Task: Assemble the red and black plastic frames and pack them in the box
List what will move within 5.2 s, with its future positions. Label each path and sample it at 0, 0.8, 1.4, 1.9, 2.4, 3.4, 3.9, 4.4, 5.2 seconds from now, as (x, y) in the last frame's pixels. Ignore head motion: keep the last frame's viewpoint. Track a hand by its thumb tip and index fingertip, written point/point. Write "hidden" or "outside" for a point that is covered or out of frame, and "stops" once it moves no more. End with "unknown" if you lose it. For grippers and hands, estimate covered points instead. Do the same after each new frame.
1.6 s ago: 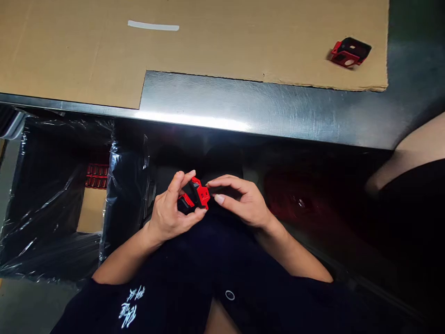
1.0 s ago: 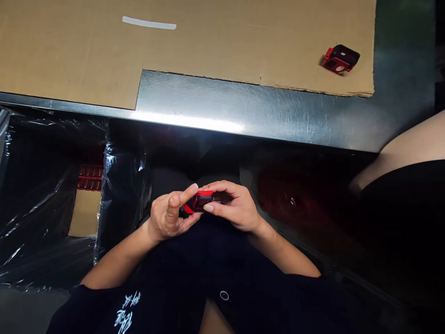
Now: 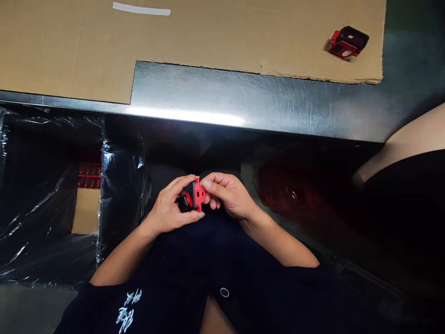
red and black plastic frame: (197, 195) (207, 201) (202, 202) (204, 199) (204, 199) (206, 200) (207, 198) (202, 197) (192, 192)
red and black plastic frame: (185, 201) (183, 208) (182, 209) (181, 207) (181, 210) (182, 210) (179, 209) (175, 210) (177, 206)
left hand: (202, 212)/(197, 176) (203, 214)/(188, 189) (201, 214)/(187, 191) (202, 218)/(187, 187) (201, 215)/(189, 187) (200, 212)/(189, 189) (200, 217)/(183, 189) (197, 218)/(178, 185) (197, 216)/(181, 178)
right hand: (201, 183)/(201, 189) (199, 200)/(194, 206) (197, 200)/(196, 210) (202, 201)/(191, 202) (203, 202)/(191, 203) (198, 201)/(192, 202) (196, 200)/(191, 202) (202, 200)/(188, 199) (195, 202)/(187, 195)

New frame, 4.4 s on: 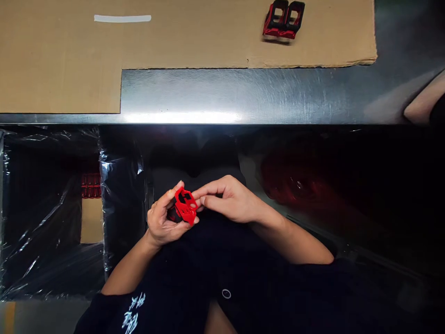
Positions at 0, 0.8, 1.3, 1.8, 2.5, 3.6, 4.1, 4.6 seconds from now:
red and black plastic frame: (186, 205) (178, 200) (173, 198) (161, 209) hidden (96, 217) (95, 213) hidden
red and black plastic frame: (174, 214) (175, 210) (181, 205) (176, 207) hidden hidden hidden (116, 193)
left hand: (197, 220)/(173, 189) (197, 218)/(177, 181) (190, 204)/(182, 184) (192, 211)/(183, 184) (101, 206)/(100, 209) (120, 207)/(117, 209) unknown
right hand: (199, 202)/(185, 202) (192, 204)/(185, 198) (189, 206)/(192, 191) (183, 193)/(188, 195) (185, 181)/(189, 179) (177, 185)/(183, 183) (179, 185)/(183, 184) (180, 183)/(189, 188)

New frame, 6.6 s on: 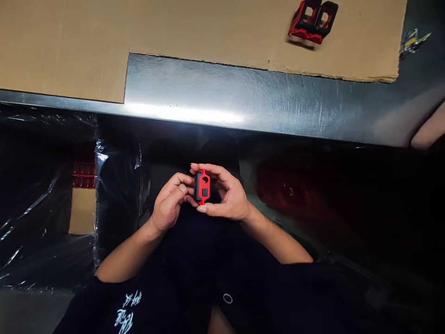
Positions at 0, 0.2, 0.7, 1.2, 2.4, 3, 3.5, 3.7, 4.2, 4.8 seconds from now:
red and black plastic frame: (202, 186) (200, 189) (197, 189) (198, 192) (195, 195) (197, 203) (196, 202) (196, 202) (198, 203) (174, 144)
left hand: (187, 184)/(191, 185) (187, 187)/(192, 182) (190, 194)/(189, 183) (198, 202)/(191, 182) (203, 212)/(191, 174) (199, 217)/(201, 181) (196, 212)/(201, 179) (196, 214)/(202, 180) (199, 215)/(209, 184) (169, 153)/(177, 115)
right hand: (196, 212)/(199, 168) (194, 212)/(196, 168) (193, 212)/(197, 171) (202, 201)/(202, 176) (199, 212)/(198, 213) (203, 201)/(204, 202) (203, 199)/(204, 200) (204, 200)/(204, 201) (204, 202)/(203, 202) (207, 186)/(203, 186)

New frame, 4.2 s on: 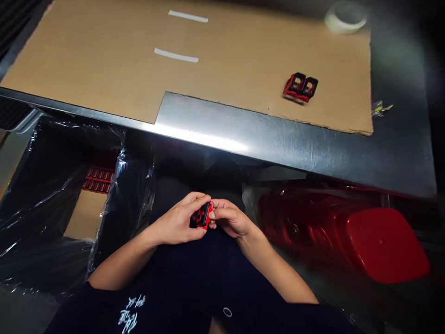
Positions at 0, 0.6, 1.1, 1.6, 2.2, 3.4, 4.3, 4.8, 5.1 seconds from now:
red and black plastic frame: (202, 215) (191, 158) (138, 68) (143, 66) stops
red and black plastic frame: (307, 89) (307, 89) (307, 89) (302, 77) (208, 201) (210, 212) (205, 207) (203, 201) (204, 203)
red and black plastic frame: (294, 86) (294, 86) (294, 86) (297, 71) (194, 194) (193, 216) (188, 213) stops
left hand: (202, 227)/(215, 198) (185, 165)/(197, 136) (151, 85)/(132, 51) (180, 122)/(171, 100) (202, 199)/(205, 198) (211, 226)/(210, 219) (199, 213)/(202, 195) (207, 222)/(199, 183) (208, 222)/(202, 183)
right hand: (209, 214)/(207, 215) (213, 199)/(209, 200) (238, 189)/(234, 190) (272, 92)/(293, 62) (197, 223)/(205, 177) (202, 228)/(211, 192) (214, 218)/(211, 218) (206, 220)/(204, 219) (208, 219)/(204, 219)

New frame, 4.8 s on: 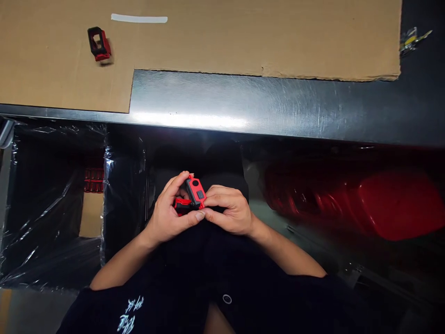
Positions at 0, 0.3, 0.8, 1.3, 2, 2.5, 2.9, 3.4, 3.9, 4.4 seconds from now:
red and black plastic frame: (196, 191) (199, 193) (200, 197) (201, 202) (191, 202) (192, 203) (196, 204) (196, 208) (195, 209) (190, 209)
red and black plastic frame: (183, 203) (185, 203) (188, 206) (186, 214) (184, 223) (179, 212) (185, 214) (185, 219) (183, 222) (178, 222)
left hand: (201, 213)/(189, 173) (203, 212)/(190, 173) (204, 209)/(183, 183) (201, 215)/(188, 199) (190, 209)/(202, 186) (205, 223)/(183, 188) (205, 215)/(190, 199) (202, 214)/(190, 200) (202, 216)/(187, 200) (201, 222)/(181, 193)
right hand: (199, 212)/(197, 212) (202, 210)/(197, 211) (198, 210)/(204, 194) (205, 207)/(201, 194) (194, 207)/(195, 206) (203, 204)/(201, 199) (200, 203)/(198, 204) (201, 203)/(195, 203) (202, 205)/(196, 207) (206, 199)/(204, 205)

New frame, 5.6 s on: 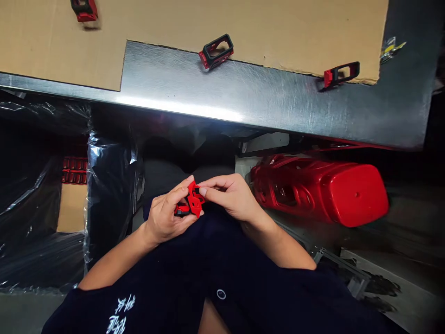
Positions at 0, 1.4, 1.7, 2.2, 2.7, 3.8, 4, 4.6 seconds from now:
red and black plastic frame: (195, 199) (205, 195) (209, 186) (122, 201) hidden (78, 196) hidden hidden
red and black plastic frame: (182, 210) (175, 206) (164, 201) (136, 199) hidden (175, 185) (178, 187) (188, 191)
left hand: (202, 211)/(191, 188) (191, 205)/(181, 174) (175, 187)/(176, 182) (137, 201)/(136, 182) (84, 190)/(82, 194) (170, 157)/(182, 156) (168, 161)/(184, 162) (184, 200)/(182, 181)
right hand: (197, 190)/(192, 188) (209, 191)/(202, 183) (213, 171)/(200, 180) (151, 195)/(156, 191) (178, 173)/(183, 174) (175, 203)/(171, 165) (180, 204)/(174, 170) (184, 210)/(184, 174)

